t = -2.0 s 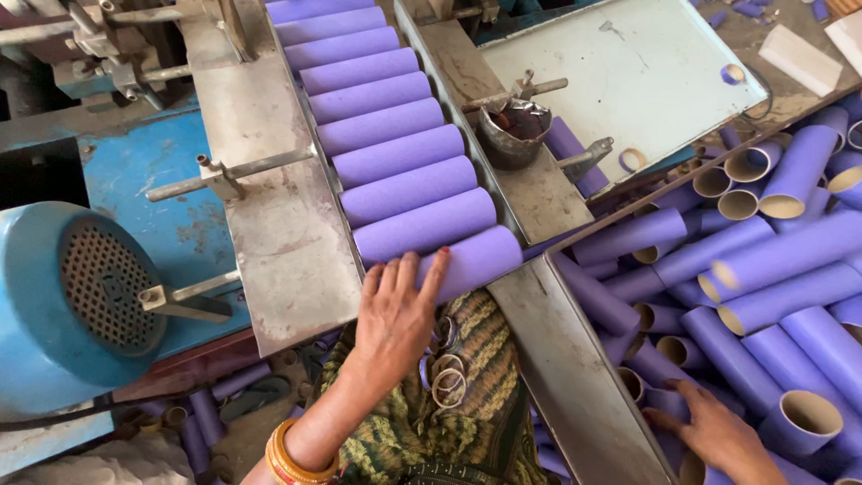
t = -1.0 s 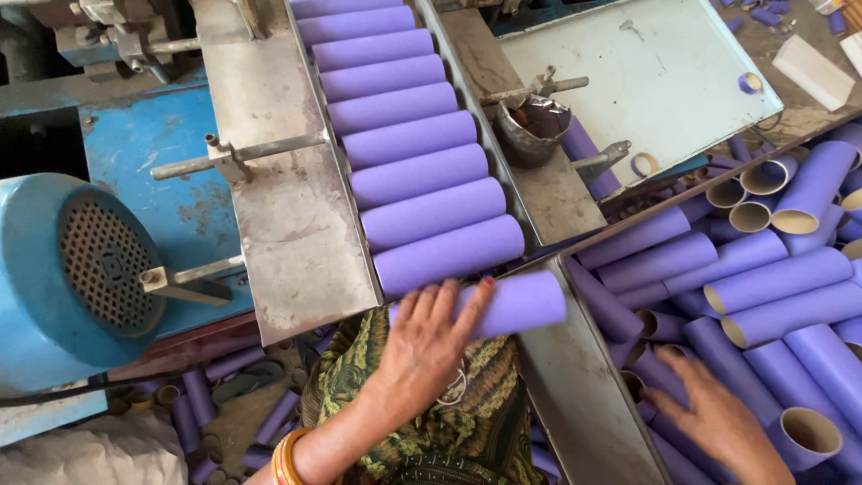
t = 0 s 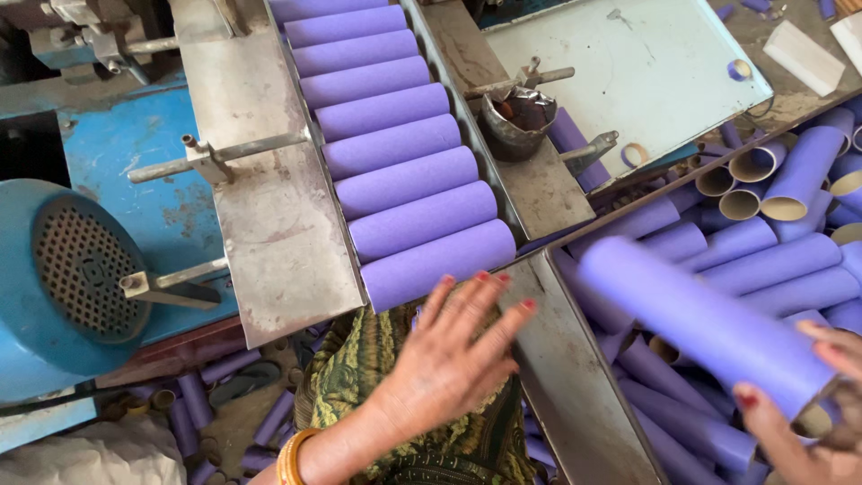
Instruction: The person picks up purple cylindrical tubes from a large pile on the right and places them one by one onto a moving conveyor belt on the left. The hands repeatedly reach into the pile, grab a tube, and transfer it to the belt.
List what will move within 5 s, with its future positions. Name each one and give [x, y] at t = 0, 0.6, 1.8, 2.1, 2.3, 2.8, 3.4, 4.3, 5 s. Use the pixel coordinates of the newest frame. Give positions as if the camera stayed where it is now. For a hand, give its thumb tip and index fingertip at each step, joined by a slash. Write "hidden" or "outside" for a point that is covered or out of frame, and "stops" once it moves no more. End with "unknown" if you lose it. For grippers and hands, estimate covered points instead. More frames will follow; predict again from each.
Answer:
purple cardboard tube: [707, 327] [448, 275] [454, 227] stops
purple cardboard tube: hidden hidden [504, 316] [454, 278] [451, 269] [436, 246] stops
purple cardboard tube: hidden hidden hidden [624, 234] [625, 239] [675, 262] [500, 327] [431, 222] [431, 222]
purple cardboard tube: hidden hidden hidden hidden hidden [662, 304] [617, 369] [555, 382] [439, 268]
left hand: [516, 367]/[524, 300] [428, 305]/[445, 250] [483, 356]/[496, 285] [436, 320]/[447, 254] [439, 310]/[441, 252] [476, 327]/[477, 274] [477, 342]/[504, 285] [536, 447]/[534, 334] [446, 303]/[454, 241]
right hand: [729, 390]/[801, 346] [582, 297]/[592, 263] [584, 300]/[586, 265] [665, 244]/[700, 205] [648, 247]/[672, 214] [704, 293]/[718, 281] [673, 406]/[676, 385] [607, 385]/[596, 358] [549, 277]/[540, 250]

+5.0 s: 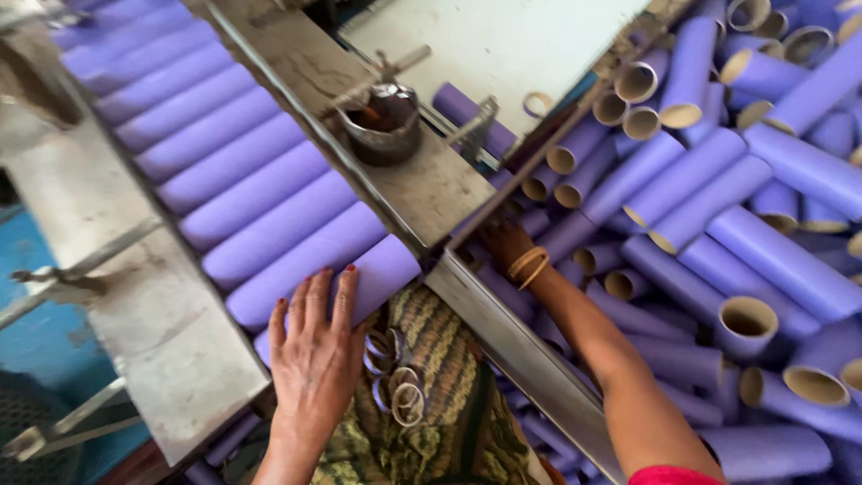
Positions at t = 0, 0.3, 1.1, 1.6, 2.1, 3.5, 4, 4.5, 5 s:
purple cardboard tube: [342, 298] [345, 291] [360, 339] [354, 306] [338, 299] [313, 264] stops
purple cardboard tube: hidden hidden hidden hidden [628, 263] [342, 300] [303, 199] stops
purple cardboard tube: hidden hidden hidden hidden hidden [556, 257] [484, 335] [360, 296] [333, 232]
purple cardboard tube: hidden hidden hidden hidden hidden hidden hidden [556, 284] [619, 249]
left hand: [364, 329]/[348, 267] [364, 320]/[345, 260] [388, 358]/[371, 285] [370, 307]/[389, 244] [365, 312]/[357, 251] [364, 325]/[344, 264] [437, 374]/[434, 299] [356, 325]/[346, 268] [424, 348]/[396, 283]
right hand: [492, 253]/[477, 228] [502, 254]/[487, 228] [552, 318]/[536, 278] [544, 350]/[531, 330] [682, 289]/[698, 272] [535, 275]/[547, 219] [515, 320]/[505, 261] [536, 313]/[531, 267] [628, 278]/[694, 211]

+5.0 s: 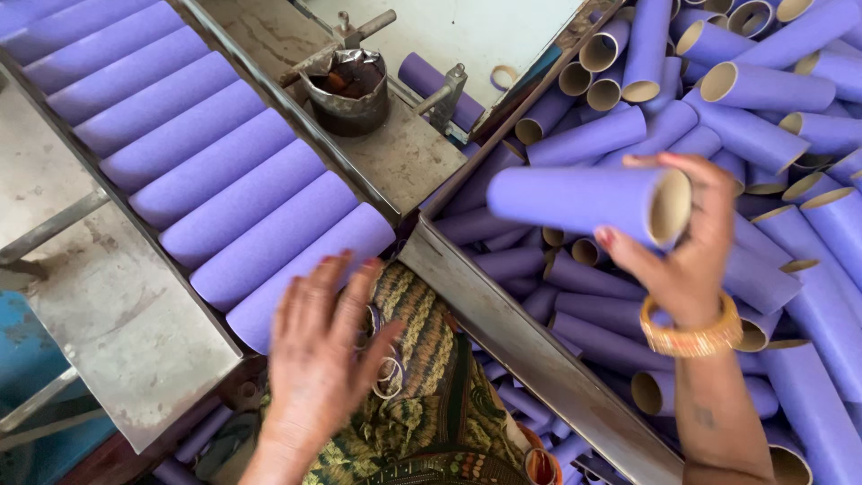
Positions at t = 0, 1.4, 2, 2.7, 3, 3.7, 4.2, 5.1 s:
purple cardboard tube: [586, 202] [235, 167] stops
purple cardboard tube: hidden [485, 307] [341, 274] [330, 267] [289, 186] stops
purple cardboard tube: hidden hidden [478, 193] [594, 237] [569, 228] [337, 276] [217, 187] [217, 187]
purple cardboard tube: [586, 137] [586, 137] [586, 137] [586, 137] [586, 137] [582, 152] [568, 263] [327, 265]
left hand: [399, 323]/[365, 257] [439, 380]/[403, 292] [348, 323]/[328, 255] [347, 312]/[318, 257] [436, 366]/[396, 281] [322, 326]/[300, 265] [381, 344]/[340, 270] [330, 288]/[325, 234]
right hand: [598, 238]/[660, 167] [565, 343]/[564, 334] [497, 179]/[503, 147] [636, 201]/[634, 208] [650, 254]/[652, 261] [610, 157]/[640, 130] [589, 327]/[612, 326] [676, 281]/[689, 247]

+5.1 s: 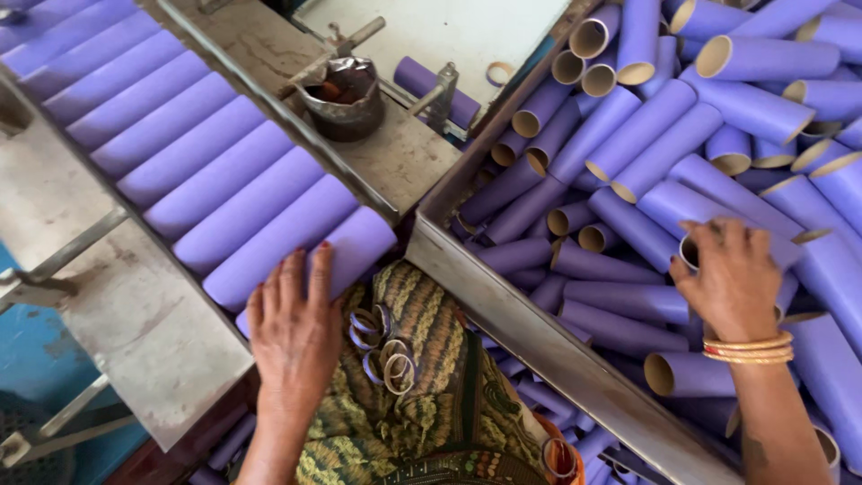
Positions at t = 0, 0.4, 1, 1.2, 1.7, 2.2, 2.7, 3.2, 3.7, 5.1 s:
purple cardboard tube: [321, 271] [50, 191] stops
purple cardboard tube: [703, 259] [519, 326] [350, 301] [336, 290] [382, 299] [326, 294] [336, 335] [352, 400] [275, 308] [36, 292]
purple cardboard tube: hidden hidden [631, 243] [615, 235] [615, 198] [454, 266] [455, 272] [289, 275] [53, 235] [53, 235]
left hand: [328, 294]/[318, 241] [468, 391]/[444, 308] [362, 342]/[349, 269] [348, 321]/[337, 257] [397, 325]/[382, 266] [364, 320]/[383, 300] [329, 302]/[317, 268] [363, 445]/[361, 349] [340, 316]/[318, 236] [385, 307]/[387, 248]
right hand: [674, 263]/[685, 228] [593, 379]/[593, 313] [567, 264]/[573, 215] [582, 260]/[595, 208] [566, 309]/[594, 217] [546, 297]/[562, 212] [562, 277]/[591, 198] [382, 244]/[375, 234] [447, 230]/[427, 210] [542, 290]/[537, 244]

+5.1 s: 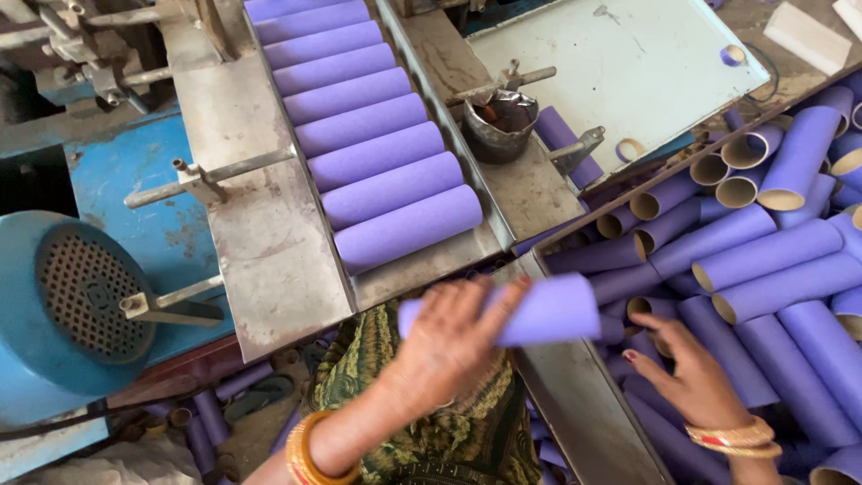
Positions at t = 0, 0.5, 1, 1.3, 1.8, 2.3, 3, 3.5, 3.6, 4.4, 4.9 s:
purple cardboard tube: [501, 313] [418, 252] [351, 102] stops
purple cardboard tube: hidden hidden [749, 365] [544, 359] [424, 265] [365, 132] stops
purple cardboard tube: hidden hidden hidden hidden hidden [717, 384] [423, 272] [377, 162] stops
purple cardboard tube: hidden hidden hidden hidden hidden hidden hidden [714, 329] [680, 347] [419, 258] [414, 240]
left hand: [491, 326]/[523, 275] [416, 272]/[438, 219] [555, 391]/[573, 325] [525, 367]/[570, 317] [427, 286]/[447, 232] [553, 418]/[566, 327] [439, 291]/[461, 232] [480, 315]/[485, 253] [521, 367]/[530, 290] [421, 285]/[437, 227] [428, 261]/[431, 208]
right hand: [628, 373]/[636, 327] [623, 397]/[619, 387] [816, 432]/[820, 397] [687, 410]/[698, 376] [630, 410]/[629, 375] [714, 411]/[728, 355] [656, 414]/[675, 378] [701, 365]/[756, 312] [674, 388]/[735, 315] [580, 315]/[581, 293] [581, 301]/[582, 292]

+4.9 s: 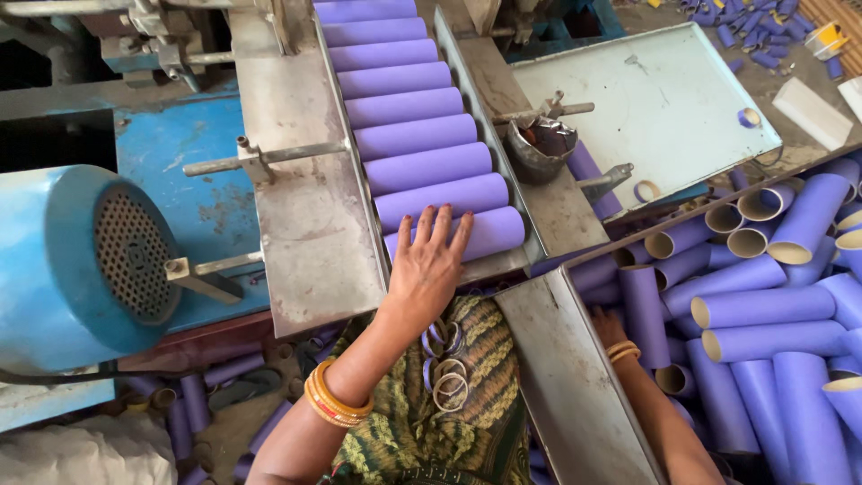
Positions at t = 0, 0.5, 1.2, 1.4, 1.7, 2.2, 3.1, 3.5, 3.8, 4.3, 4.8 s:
purple cardboard tube: [455, 236] [456, 195] stops
purple cardboard tube: hidden [694, 284] [470, 244] [462, 238] [458, 218] [473, 193] stops
purple cardboard tube: hidden hidden hidden hidden hidden [759, 260] [475, 219] [478, 218] [517, 201] stops
purple cardboard tube: hidden hidden hidden hidden hidden hidden [585, 282] [760, 235] [543, 287] [455, 255] [453, 231]
purple cardboard tube: hidden hidden hidden hidden hidden hidden hidden hidden hidden [610, 288] [701, 258]
left hand: [454, 261]/[465, 210] [511, 297]/[508, 219] [443, 271]/[463, 222] [440, 270]/[453, 218] [461, 272]/[456, 214] [492, 295]/[482, 219] [441, 272]/[442, 214] [463, 273]/[454, 210] [504, 328]/[506, 250] [451, 290]/[452, 232] [465, 279]/[455, 224]
right hand: [581, 319]/[581, 311] [762, 290]/[757, 276] [642, 245]/[640, 243] [605, 302]/[603, 282] [576, 309]/[575, 291] [747, 287]/[820, 251] [594, 268]/[604, 255] [780, 257]/[794, 261] [623, 305]/[621, 283] [651, 277]/[673, 259] [705, 257]/[717, 243]

